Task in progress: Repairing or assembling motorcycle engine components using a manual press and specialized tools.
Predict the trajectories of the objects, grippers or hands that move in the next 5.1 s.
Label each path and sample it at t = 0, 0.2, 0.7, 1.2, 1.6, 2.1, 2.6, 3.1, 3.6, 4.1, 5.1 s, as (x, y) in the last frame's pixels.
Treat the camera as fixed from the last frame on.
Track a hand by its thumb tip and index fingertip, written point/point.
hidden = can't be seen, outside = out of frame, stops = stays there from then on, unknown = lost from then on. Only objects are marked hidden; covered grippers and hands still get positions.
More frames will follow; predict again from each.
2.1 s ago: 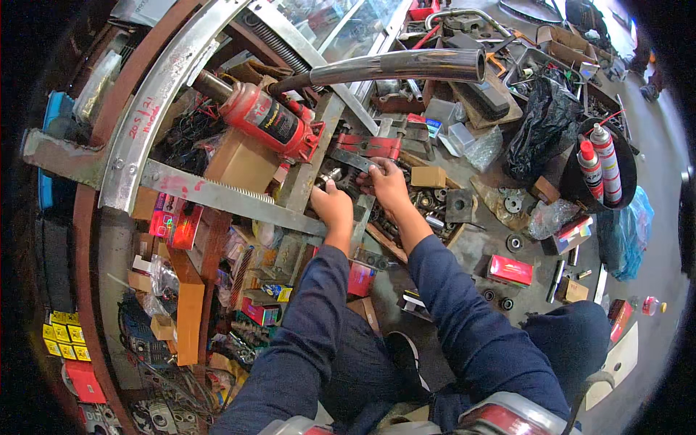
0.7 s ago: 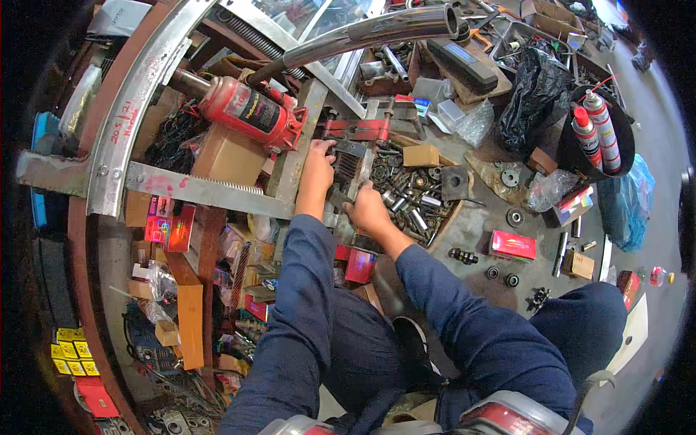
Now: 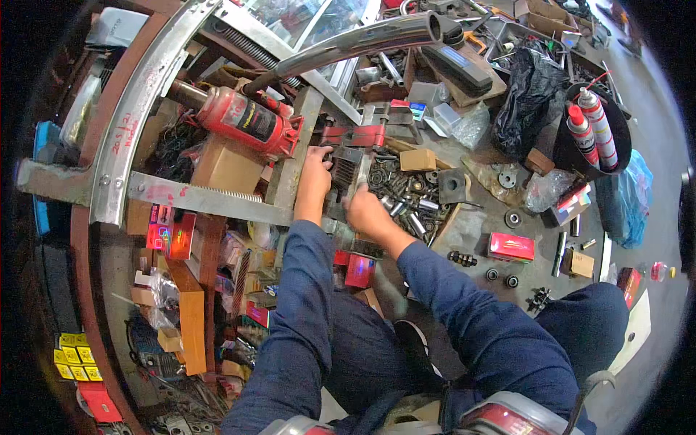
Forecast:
square metal plate with hole: (454, 186) (454, 186) (454, 186) (454, 186) (454, 186) (441, 189) (452, 185) (442, 184) (388, 214) (403, 220) hidden
left hand: (329, 163)/(331, 148) (329, 165)/(331, 149) (329, 164)/(332, 149) (325, 178)/(306, 165) (332, 177)/(308, 166) (342, 173)/(320, 155) (337, 175)/(320, 152) (339, 172)/(319, 149) (339, 167)/(322, 143) (334, 159)/(323, 144) (258, 166)/(263, 156)
right hand: (350, 202)/(364, 189) (339, 216)/(350, 201) (349, 184)/(360, 175) (361, 149)/(373, 139) (350, 148)/(351, 138) (439, 190)/(441, 184) (467, 180)/(469, 178) (451, 194)/(454, 168) (400, 224)/(395, 208) (415, 203)/(416, 202) (385, 169)/(388, 169)

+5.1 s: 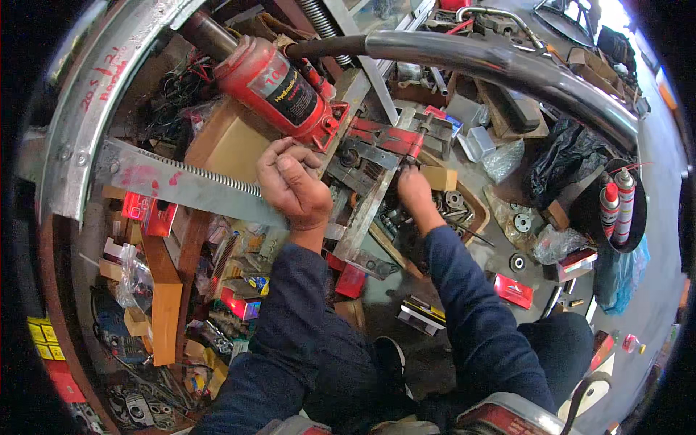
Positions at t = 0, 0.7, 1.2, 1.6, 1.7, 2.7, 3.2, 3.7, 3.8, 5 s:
chrome jack handle: (457, 52) (457, 52) (457, 52) (457, 52) (457, 52) (457, 52) outside outside outside outside
short steel pin: hidden (346, 159) (338, 173) (330, 165) (329, 162) hidden hidden hidden hidden hidden
left hand: (282, 156)/(288, 142) (361, 175)/(372, 177) (349, 178)/(349, 169) (332, 162)/(334, 157) (327, 160)/(332, 155) (336, 140)/(337, 141) (340, 143)/(344, 140) (340, 141)/(346, 140) (341, 142)/(346, 141) (340, 147)/(347, 145)
right hand: (403, 177)/(406, 178) (355, 114)/(371, 135) (327, 107)/(333, 123) (328, 119)/(341, 106) (327, 119)/(338, 104) (324, 112)/(346, 110) unknown

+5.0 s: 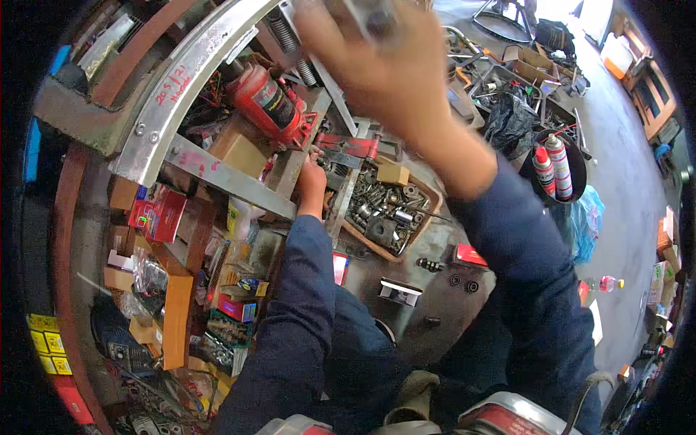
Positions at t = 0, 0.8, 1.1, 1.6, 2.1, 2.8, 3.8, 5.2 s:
chrome jack handle: (343, 22) (360, 129) (276, 45) (329, 79) (368, 109) (380, 109) stops
small ring bearing: hidden hidden hidden hidden hidden (454, 194) (487, 237) (487, 237)
left hand: (314, 157)/(318, 155) (315, 159)/(318, 154) (315, 154)/(319, 149) (315, 152)/(320, 150) (318, 157)/(324, 158) (404, 181)/(407, 186) (357, 197)/(347, 192) (424, 270)/(424, 257)
right hand: (329, 23)/(336, 24) (418, 143)/(406, 131) outside/(305, 2) (302, 6)/(307, 10) (377, 125)/(380, 111) (450, 194)/(459, 190) (515, 186)/(518, 177) (517, 299)/(515, 293)

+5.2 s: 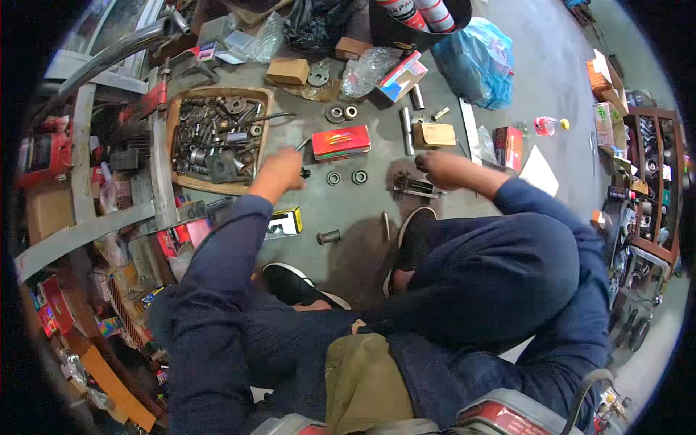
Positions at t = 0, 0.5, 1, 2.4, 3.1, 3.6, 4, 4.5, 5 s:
camshaft: (302, 173) (298, 184) (200, 164) (175, 141) (204, 124) (212, 127) (205, 131) (207, 140) (271, 182)
two-jaw bearing puller: (416, 186) (415, 179) (409, 148) (194, 252) (220, 210) (209, 196) (207, 192) (238, 188) (265, 218)
left hand: (293, 185)/(287, 170) (309, 173)/(298, 176) (180, 138)/(199, 129) (173, 153)/(180, 95) (203, 139)/(214, 87) (221, 130)/(218, 96) (223, 141)/(216, 95) (228, 158)/(223, 100) (288, 203)/(280, 151)
right hand: (429, 172)/(423, 165) (422, 193)/(420, 177) (417, 158)/(420, 130) (288, 157)/(306, 161) (316, 215)/(323, 154) (321, 188)/(337, 139) (328, 188)/(351, 144) (336, 188)/(362, 150) (352, 202)/(359, 156)

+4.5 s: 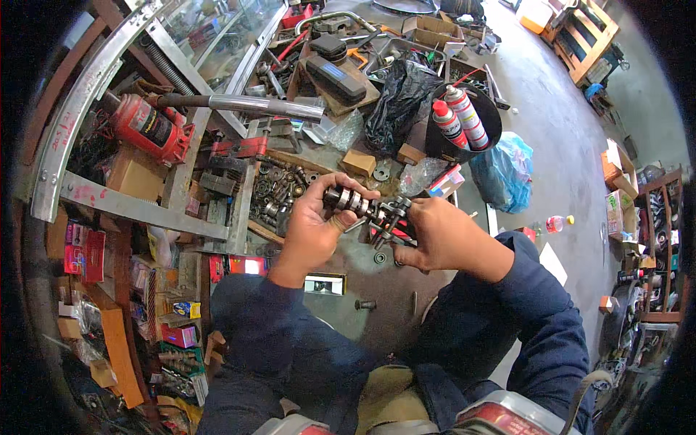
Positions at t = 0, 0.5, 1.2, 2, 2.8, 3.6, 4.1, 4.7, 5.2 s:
camshaft: (351, 201) (364, 238) (350, 199) (378, 217) (335, 199) (368, 205) (368, 206) (363, 224) (365, 218)
two-jaw bearing puller: (393, 225) (392, 241) (392, 138) (426, 167) (351, 137) (384, 145) stops
left hand: (363, 215)/(355, 181) (369, 255)/(372, 222) (379, 210)/(352, 190) (400, 226)/(375, 212) (359, 197)/(332, 196) (390, 209)/(356, 190) (394, 223)/(380, 197) (348, 191)/(385, 202) (330, 182)/(378, 204)
right hand: (403, 251)/(420, 231) (409, 262)/(417, 235) (432, 161)/(445, 121) (399, 164)/(394, 153) (368, 181)/(382, 186) (386, 133)/(373, 132) (382, 130)/(371, 135) stops

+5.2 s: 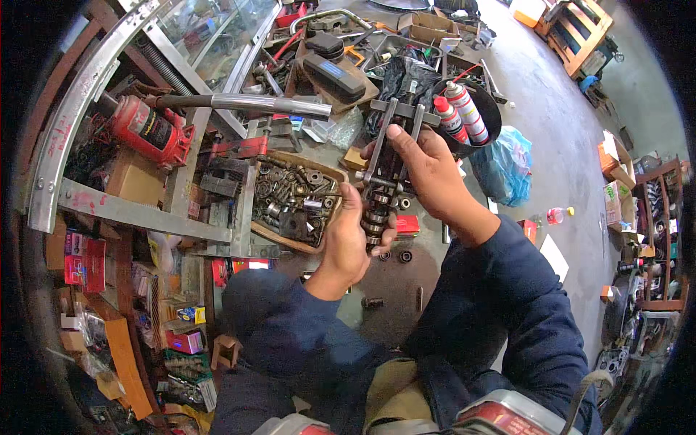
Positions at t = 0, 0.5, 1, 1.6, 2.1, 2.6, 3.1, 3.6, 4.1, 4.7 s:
camshaft: (376, 215) (379, 218) (381, 224) (386, 226) (383, 207) (385, 203) (379, 201) (368, 194) (370, 186) (395, 198)
two-jaw bearing puller: (393, 144) (399, 139) (396, 145) (401, 144) (422, 147) (432, 150) (432, 155) (422, 153) (419, 153) (438, 159)
left hand: (341, 180)/(388, 201) (348, 182)/(390, 197) (362, 187)/(399, 201) (370, 188)/(403, 201) (415, 216)/(379, 185) (411, 218)/(377, 184) (402, 218)/(367, 184) (398, 210)/(358, 177) (389, 202)/(358, 171) (407, 218)/(379, 180)
right hand: (392, 129)/(378, 138) (400, 124)/(384, 138) (395, 125)/(381, 141) (387, 146)/(383, 134) (408, 143)/(396, 123) (432, 157)/(407, 120) (439, 165)/(409, 114) (430, 160)/(411, 115) (423, 159)/(414, 116) (430, 145)/(424, 132)

